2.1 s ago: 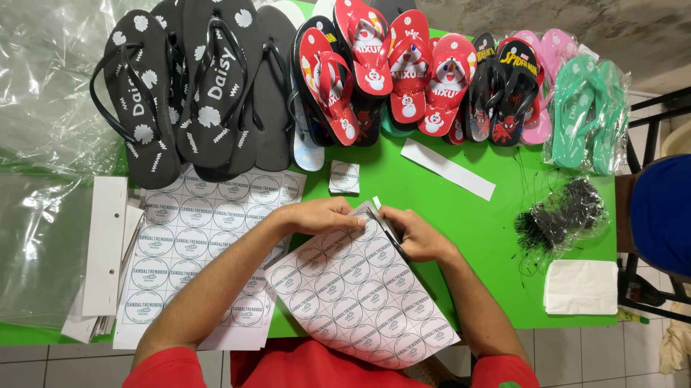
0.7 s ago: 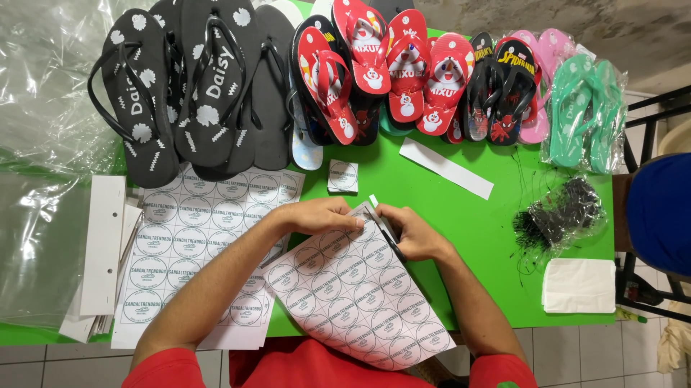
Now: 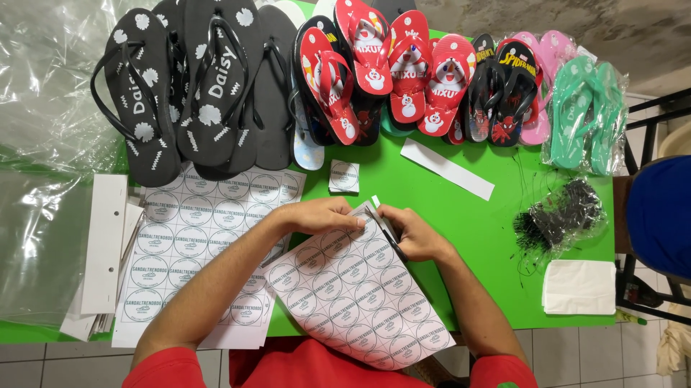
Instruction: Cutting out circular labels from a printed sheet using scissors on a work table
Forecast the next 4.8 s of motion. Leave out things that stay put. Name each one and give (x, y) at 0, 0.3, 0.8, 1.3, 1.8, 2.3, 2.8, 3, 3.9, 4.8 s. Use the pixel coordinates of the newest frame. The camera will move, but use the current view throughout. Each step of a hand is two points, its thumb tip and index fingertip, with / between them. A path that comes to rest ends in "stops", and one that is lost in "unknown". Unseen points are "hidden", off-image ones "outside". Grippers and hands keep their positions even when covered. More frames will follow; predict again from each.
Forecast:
black-handled scissors: (389, 236) (389, 236) (388, 236) (388, 236) (388, 236) (386, 236) (386, 235) (385, 235) (413, 209) (470, 200)
thin white paper offcut strip: (376, 202) (377, 202) (375, 202) (375, 201) (376, 202) (376, 202) (378, 204) (376, 205) (418, 180) (461, 206)
right hand: (369, 257)/(374, 230) (369, 256)/(373, 229) (369, 255)/(374, 230) (368, 256)/(373, 229) (369, 256)/(372, 229) (368, 257)/(373, 230) (371, 257)/(378, 232) (369, 258)/(377, 233) (390, 224)/(400, 204) (446, 192)/(468, 156)

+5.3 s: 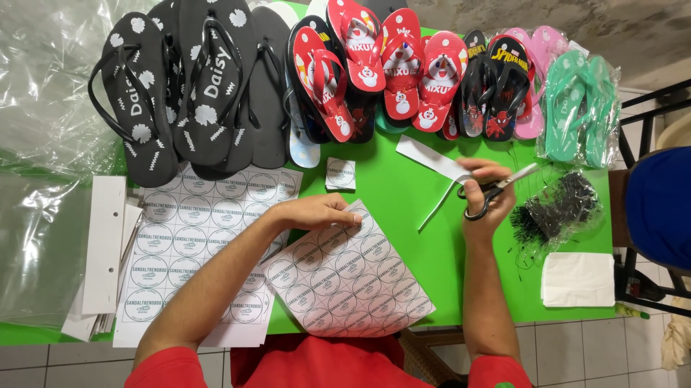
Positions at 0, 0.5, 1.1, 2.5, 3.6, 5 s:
printed sheet of circular labels: (345, 279) (344, 280) (390, 138) (349, 118) (337, 123) (353, 186)
black-handled scissors: (492, 190) (402, 220) (478, 187) (440, 189) (433, 191) (447, 186)
thin white paper offcut strip: (446, 194) (466, 174) stops
left hand: (360, 223)/(332, 231) (361, 223)/(337, 235) (291, 145)/(365, 157) (369, 231)/(382, 188) (393, 182)/(382, 171) (406, 189)/(381, 167)
right hand: (467, 181)/(478, 175) (377, 241)/(375, 205) (460, 172)/(479, 174) (416, 178)/(436, 177) (406, 188)/(423, 181) (428, 185)/(427, 175)

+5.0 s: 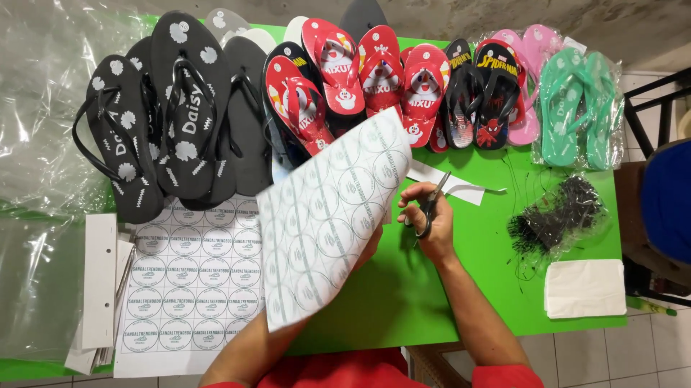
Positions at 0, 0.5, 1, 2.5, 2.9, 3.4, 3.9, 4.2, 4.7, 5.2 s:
printed sheet of circular labels: (329, 213) (296, 207) (301, 188) (280, 129) (280, 128) (280, 129) (281, 130) (285, 132) stops
black-handled scissors: (430, 205) (421, 205) (422, 204) (412, 186) (398, 199) (394, 206) (387, 210) stops
left hand: (384, 214)/(358, 193) (388, 212)/(377, 221) (353, 212)/(329, 196) (368, 176)/(373, 189) (380, 172)/(374, 182) (379, 181)/(371, 186) (379, 183)/(371, 193) (384, 177)/(374, 183) (384, 172)/(373, 175) (385, 180)/(369, 171)
right hand: (409, 206)/(411, 193) (395, 211)/(403, 198) (392, 210)/(404, 200) (392, 187)/(399, 175) (368, 209)/(383, 182) (369, 216)/(379, 201) (363, 220)/(369, 205) (368, 217)/(375, 207) stops

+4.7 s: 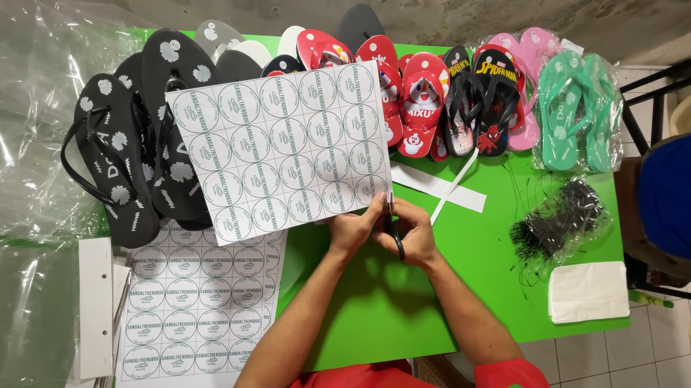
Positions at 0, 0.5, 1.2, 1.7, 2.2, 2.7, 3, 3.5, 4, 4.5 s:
left hand: (387, 187)/(374, 190) (388, 195)/(370, 185) (384, 194)/(364, 181) (383, 190)/(369, 183) (384, 191)/(370, 186) (383, 184)/(370, 186) (383, 178)/(370, 182) (388, 172)/(374, 182) (385, 174)/(372, 181) (383, 179)/(370, 180)
right hand: (372, 233)/(378, 224) (372, 233)/(378, 224) (371, 233)/(377, 222) (373, 234)/(379, 224) (372, 234)/(379, 224) (373, 236)/(381, 204) (372, 235)/(385, 201) (374, 237)/(386, 194) stops

